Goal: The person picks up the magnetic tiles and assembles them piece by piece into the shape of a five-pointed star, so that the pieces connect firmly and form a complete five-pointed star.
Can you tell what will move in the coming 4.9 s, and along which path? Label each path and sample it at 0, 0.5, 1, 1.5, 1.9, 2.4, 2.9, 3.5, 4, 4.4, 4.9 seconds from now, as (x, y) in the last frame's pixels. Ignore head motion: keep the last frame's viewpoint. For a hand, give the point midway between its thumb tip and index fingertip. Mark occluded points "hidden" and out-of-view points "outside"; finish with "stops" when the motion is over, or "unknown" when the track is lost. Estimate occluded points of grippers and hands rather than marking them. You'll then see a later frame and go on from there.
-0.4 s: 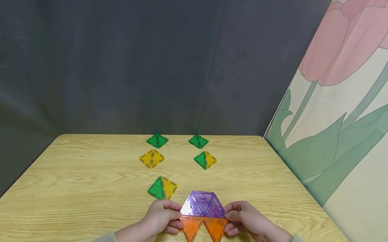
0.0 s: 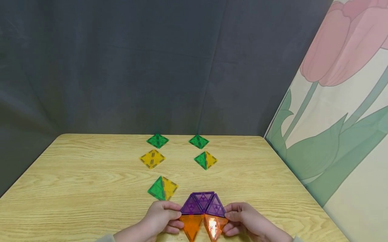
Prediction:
green and yellow magnetic tile pair: (163, 189) (163, 189) (163, 189) (163, 189) (163, 189) (163, 189) (163, 189) (163, 189) (163, 189) (163, 193) (174, 188)
left hand: (187, 213) (186, 213) (187, 213) (187, 214) (186, 216) (166, 193) (147, 184) (149, 184) (153, 188) (157, 188) (168, 183)
right hand: (226, 216) (225, 218) (223, 217) (224, 216) (225, 216) (226, 197) (191, 177) (186, 180) (185, 181) (182, 183) (191, 182)

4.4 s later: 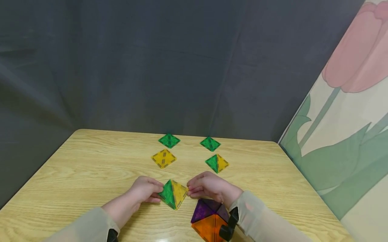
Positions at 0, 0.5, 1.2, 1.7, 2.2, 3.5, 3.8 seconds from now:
green and yellow magnetic tile pair: (173, 194) (185, 190) (213, 191) (213, 195) stops
left hand: (167, 189) (179, 184) (205, 187) (207, 192) (207, 194) (197, 180) (174, 162)
right hand: (193, 185) (202, 185) (227, 189) (226, 194) (224, 194) (220, 170) (205, 161)

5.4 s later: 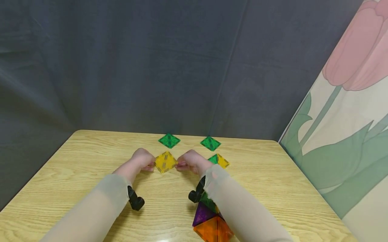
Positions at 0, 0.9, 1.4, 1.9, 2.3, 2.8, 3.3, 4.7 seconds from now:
purple and orange magnetic tile base: (211, 222) (211, 222) (211, 222) (211, 222) (211, 222) (211, 222) (211, 222) (194, 214)
green and yellow magnetic tile pair: (208, 202) (208, 202) (208, 202) (208, 202) (208, 202) (208, 202) (208, 202) (207, 193)
yellow magnetic tile pair: (166, 162) (172, 166) (190, 188) (199, 205) (201, 208) (200, 209) (200, 211) (186, 192)
left hand: (158, 160) (165, 165) (182, 195) (195, 219) (199, 222) (199, 223) (199, 222) (181, 193)
right hand: (181, 161) (190, 161) (203, 174) (206, 185) (205, 189) (203, 192) (198, 193) (219, 187)

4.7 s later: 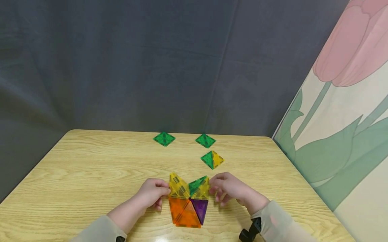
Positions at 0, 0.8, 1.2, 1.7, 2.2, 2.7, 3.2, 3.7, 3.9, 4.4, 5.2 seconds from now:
green and yellow magnetic tile pair: (212, 159) (212, 159) (202, 158) (196, 163) (195, 164) (194, 157) (191, 159) (177, 190) (174, 201) (173, 210) (171, 210)
left hand: (176, 190) (190, 151) (193, 149) (188, 157) (189, 160) (187, 154) (181, 155) (172, 183) (171, 194) (171, 199) (172, 199)
right hand: (213, 183) (232, 157) (221, 156) (215, 159) (209, 161) (209, 156) (209, 162) (193, 200) (186, 214) (182, 227) (182, 227)

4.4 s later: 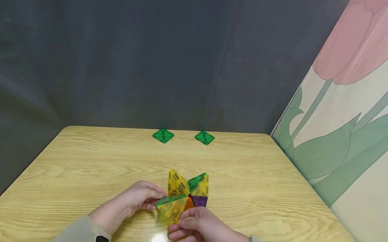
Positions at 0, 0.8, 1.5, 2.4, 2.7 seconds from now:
left hand: (170, 196) (171, 196) (171, 199) (157, 151) (175, 138)
right hand: (181, 223) (181, 223) (183, 223) (227, 148) (224, 140)

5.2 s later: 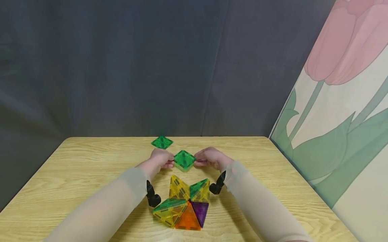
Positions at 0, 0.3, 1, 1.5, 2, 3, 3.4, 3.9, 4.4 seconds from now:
purple and orange magnetic tile base: (192, 214) (192, 214) (192, 214) (192, 214) (192, 214) (196, 208) (190, 206) (180, 201) (180, 205)
yellow magnetic tile pair: (179, 189) (179, 189) (179, 189) (179, 189) (179, 189) (178, 185) (179, 181) (182, 177) (182, 177)
green and yellow magnetic tile pair: (170, 211) (170, 211) (170, 211) (170, 211) (170, 211) (167, 203) (163, 195) (163, 184) (163, 184)
green magnetic tile pair: (184, 159) (184, 153) (186, 205) (190, 219) (189, 223) (183, 221) (172, 215) (162, 204) (162, 206)
left hand: (178, 156) (177, 151) (175, 204) (180, 224) (178, 225) (172, 222) (163, 212) (156, 196) (137, 151)
right hand: (200, 155) (201, 152) (204, 205) (207, 223) (207, 225) (203, 228) (190, 226) (173, 217) (207, 145)

